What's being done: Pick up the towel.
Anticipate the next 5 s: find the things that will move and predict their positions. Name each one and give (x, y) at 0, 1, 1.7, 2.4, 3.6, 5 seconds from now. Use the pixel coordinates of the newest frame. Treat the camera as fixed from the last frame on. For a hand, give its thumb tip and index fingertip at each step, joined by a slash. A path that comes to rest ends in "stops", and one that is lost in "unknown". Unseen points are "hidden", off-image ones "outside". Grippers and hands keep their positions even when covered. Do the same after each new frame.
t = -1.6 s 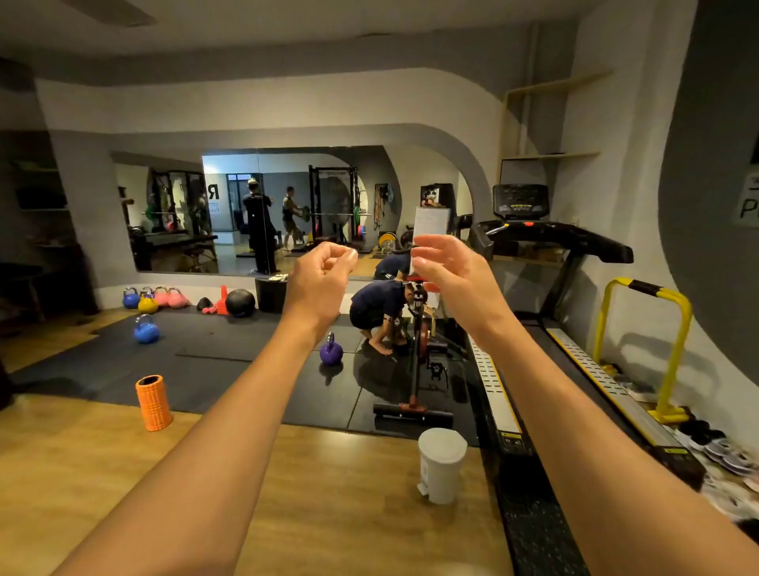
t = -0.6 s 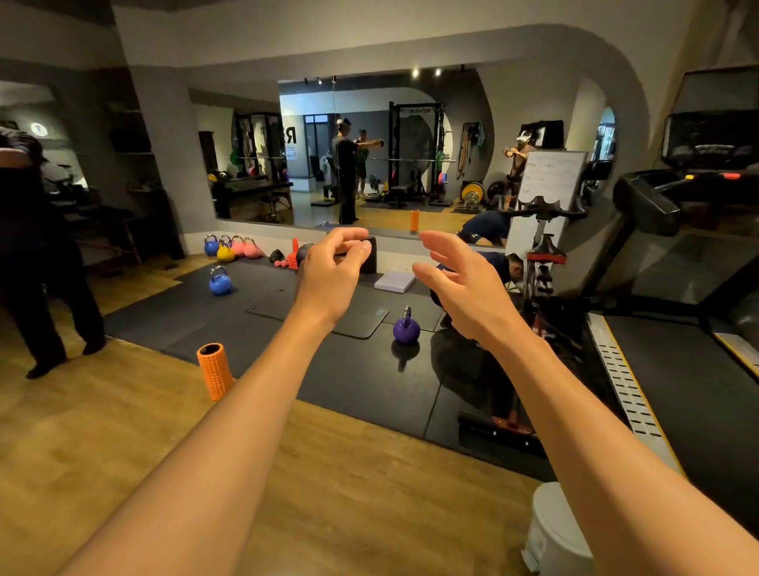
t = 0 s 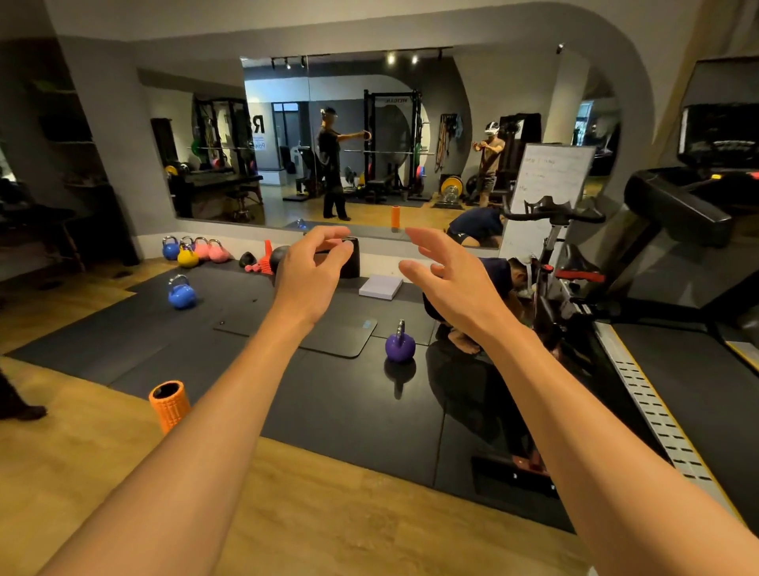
left hand: (346, 239)/(348, 227) (299, 180)/(301, 173) (298, 177)/(299, 172) (291, 172)/(292, 168) (305, 179)/(306, 177) (326, 232)/(323, 234)
right hand: (400, 256)/(406, 222) (328, 183)/(332, 173) (318, 176)/(319, 170) (308, 172)/(310, 168) (317, 179)/(319, 177) (331, 231)/(335, 234)

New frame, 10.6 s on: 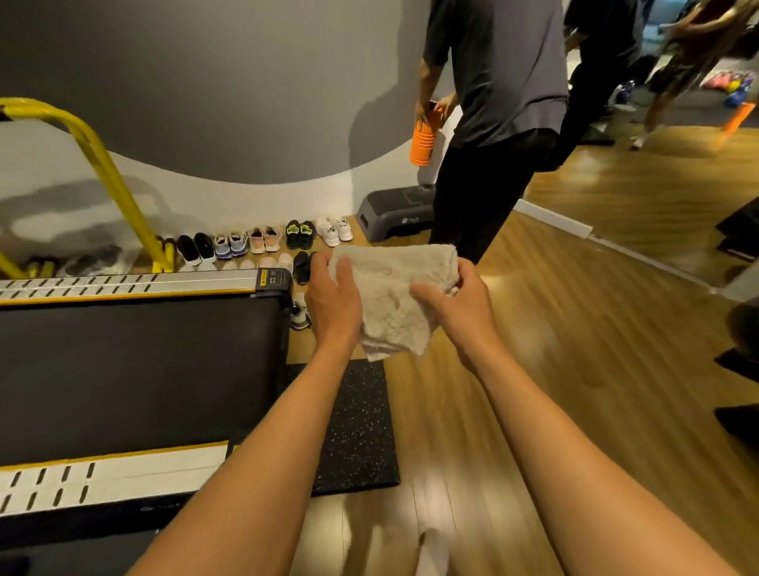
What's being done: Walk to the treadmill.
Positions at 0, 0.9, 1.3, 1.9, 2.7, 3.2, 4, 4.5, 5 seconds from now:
small white towel: (393, 297) (221, 182) (159, 153) (37, 133) outside outside outside outside outside
left hand: (340, 256)/(342, 258) (181, 179)/(175, 168) (126, 150)/(105, 143) outside outside outside outside outside outside
right hand: (413, 283)/(435, 259) (231, 153)/(228, 153) (166, 130)/(165, 131) (39, 109)/(38, 109) outside outside outside outside outside

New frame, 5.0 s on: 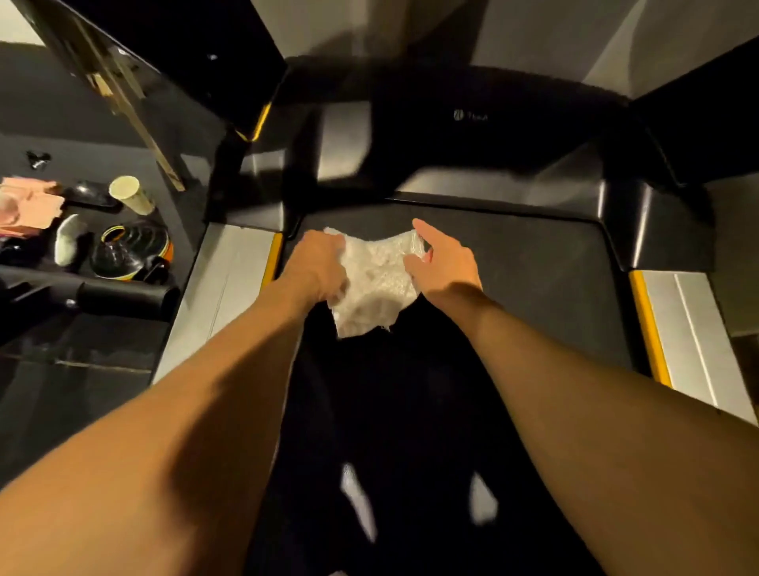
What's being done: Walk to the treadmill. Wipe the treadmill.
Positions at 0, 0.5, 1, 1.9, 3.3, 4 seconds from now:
small white towel: (374, 280) (337, 240) (335, 245) (341, 240) (431, 237) (474, 234)
left hand: (335, 281)/(333, 263) (339, 273)/(336, 244) (328, 265)/(332, 240) (295, 257)/(298, 234) (384, 294)/(354, 255) (396, 307)/(386, 236)
right hand: (411, 257)/(416, 218) (342, 258)/(337, 241) (322, 260)/(320, 229) (339, 226)/(340, 221) (421, 241)/(428, 220) (466, 235)/(470, 222)

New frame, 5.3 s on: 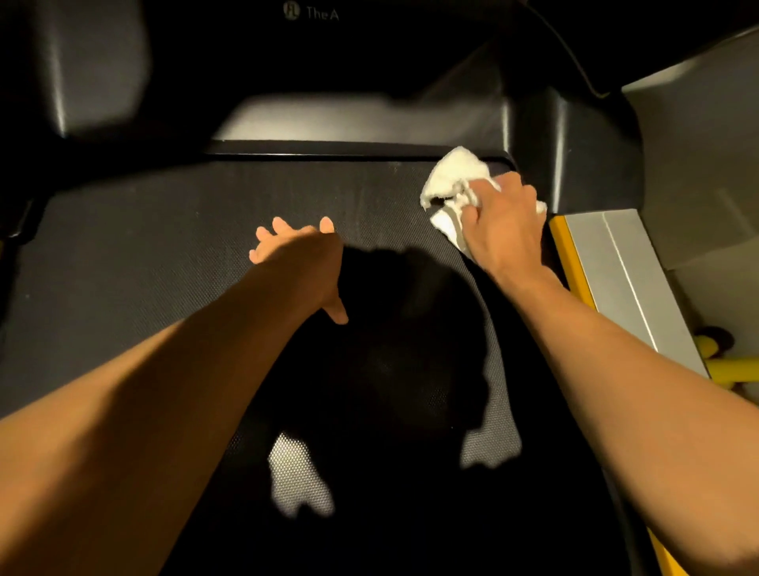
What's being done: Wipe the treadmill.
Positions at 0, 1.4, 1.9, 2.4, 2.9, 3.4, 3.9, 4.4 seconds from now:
small white towel: (474, 204) (402, 269) (317, 287) (276, 296) (255, 320) (202, 328) (167, 325) (153, 351)
left hand: (341, 324)/(324, 214) (225, 375)/(193, 270) (156, 404)/(123, 298) (152, 402)/(110, 311) (131, 403)/(91, 323) (153, 370)/(161, 317) (126, 362)/(112, 332) (94, 377)/(101, 373)
right hand: (484, 207)/(483, 195) (380, 279)/(385, 249) (299, 302)/(300, 274) (263, 307)/(258, 279) (247, 334)/(256, 317) (194, 348)/(200, 308) (170, 353)/(144, 302) (192, 337)/(169, 324)

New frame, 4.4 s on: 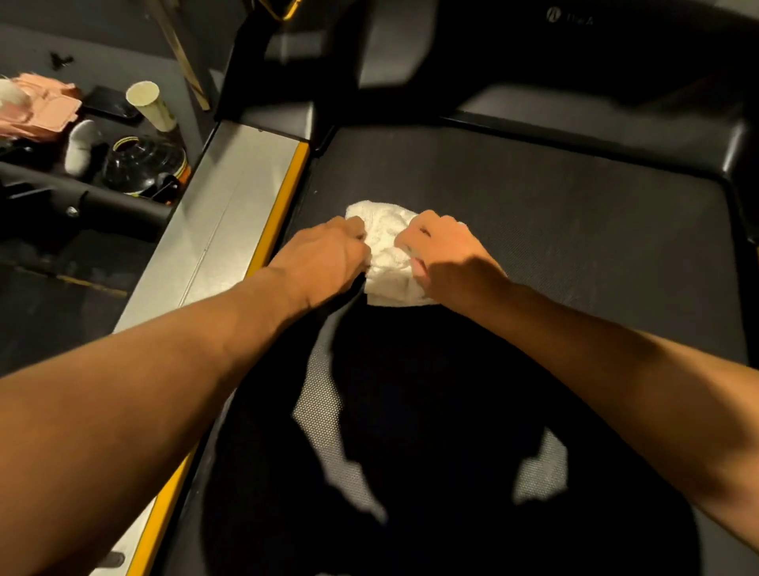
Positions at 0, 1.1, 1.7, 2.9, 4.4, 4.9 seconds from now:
small white towel: (390, 252) (353, 258) (399, 276) (518, 284) (598, 310) (616, 304)
left hand: (356, 256)/(352, 257) (336, 264)/(326, 239) (394, 284)/(380, 258) (509, 297)/(498, 275) (578, 320)/(569, 293) (569, 325)/(574, 300)
right hand: (418, 251)/(401, 237) (353, 263)/(342, 254) (412, 283)/(399, 269) (526, 305)/(527, 275) (616, 314)/(609, 300) (624, 310)/(630, 293)

